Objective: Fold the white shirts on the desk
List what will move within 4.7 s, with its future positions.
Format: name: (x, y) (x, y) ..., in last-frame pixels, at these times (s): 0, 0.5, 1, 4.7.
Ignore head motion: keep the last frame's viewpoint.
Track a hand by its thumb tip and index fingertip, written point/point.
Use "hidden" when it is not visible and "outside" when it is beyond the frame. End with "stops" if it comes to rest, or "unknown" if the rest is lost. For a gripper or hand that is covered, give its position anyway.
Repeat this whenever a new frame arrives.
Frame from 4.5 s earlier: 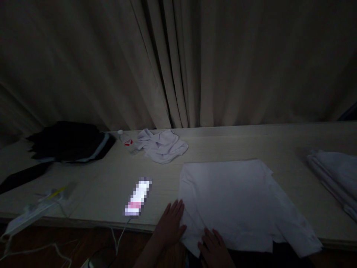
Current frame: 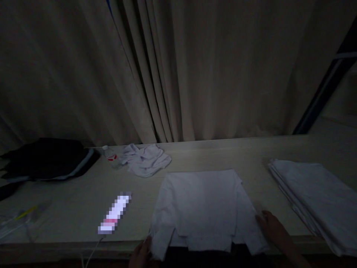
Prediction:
white long-sleeved shirt: (204, 208) (205, 208) (204, 209) (178, 203)
right hand: (258, 215)/(262, 212) (245, 199)/(247, 202) (237, 177)/(239, 182) (190, 170)/(191, 173)

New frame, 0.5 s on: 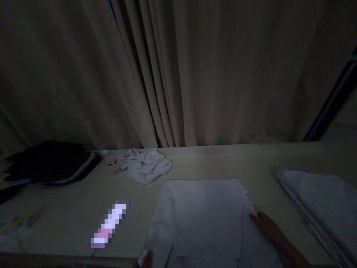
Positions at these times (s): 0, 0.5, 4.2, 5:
white long-sleeved shirt: (206, 221) (205, 223) (177, 214) (177, 212)
right hand: (252, 214)/(253, 217) (242, 188)/(244, 193) (191, 178)/(192, 181) (193, 178)/(193, 181)

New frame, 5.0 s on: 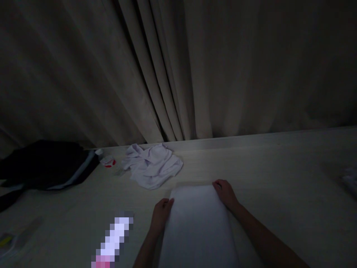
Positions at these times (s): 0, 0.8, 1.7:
white long-sleeved shirt: (197, 232) (204, 233) (208, 230)
left hand: (173, 199)/(173, 205) (190, 199)/(183, 188) (193, 201)/(187, 187)
right hand: (214, 183)/(213, 186) (215, 179)/(215, 184) (222, 178)/(223, 183)

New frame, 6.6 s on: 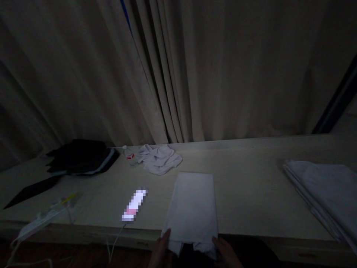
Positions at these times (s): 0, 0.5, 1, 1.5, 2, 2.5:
right hand: (215, 238)/(209, 241) (219, 238)/(212, 243) (218, 245)/(213, 246) (221, 253)/(221, 254) outside (227, 257)/(229, 264)

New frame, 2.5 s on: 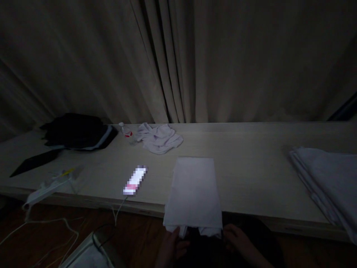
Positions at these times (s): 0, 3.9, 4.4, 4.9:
white long-sleeved shirt: (194, 194) (193, 188) (200, 184) (204, 178)
right hand: (223, 230)/(223, 235) (195, 165)/(199, 157) (217, 166)/(224, 161) (207, 158)/(204, 152)

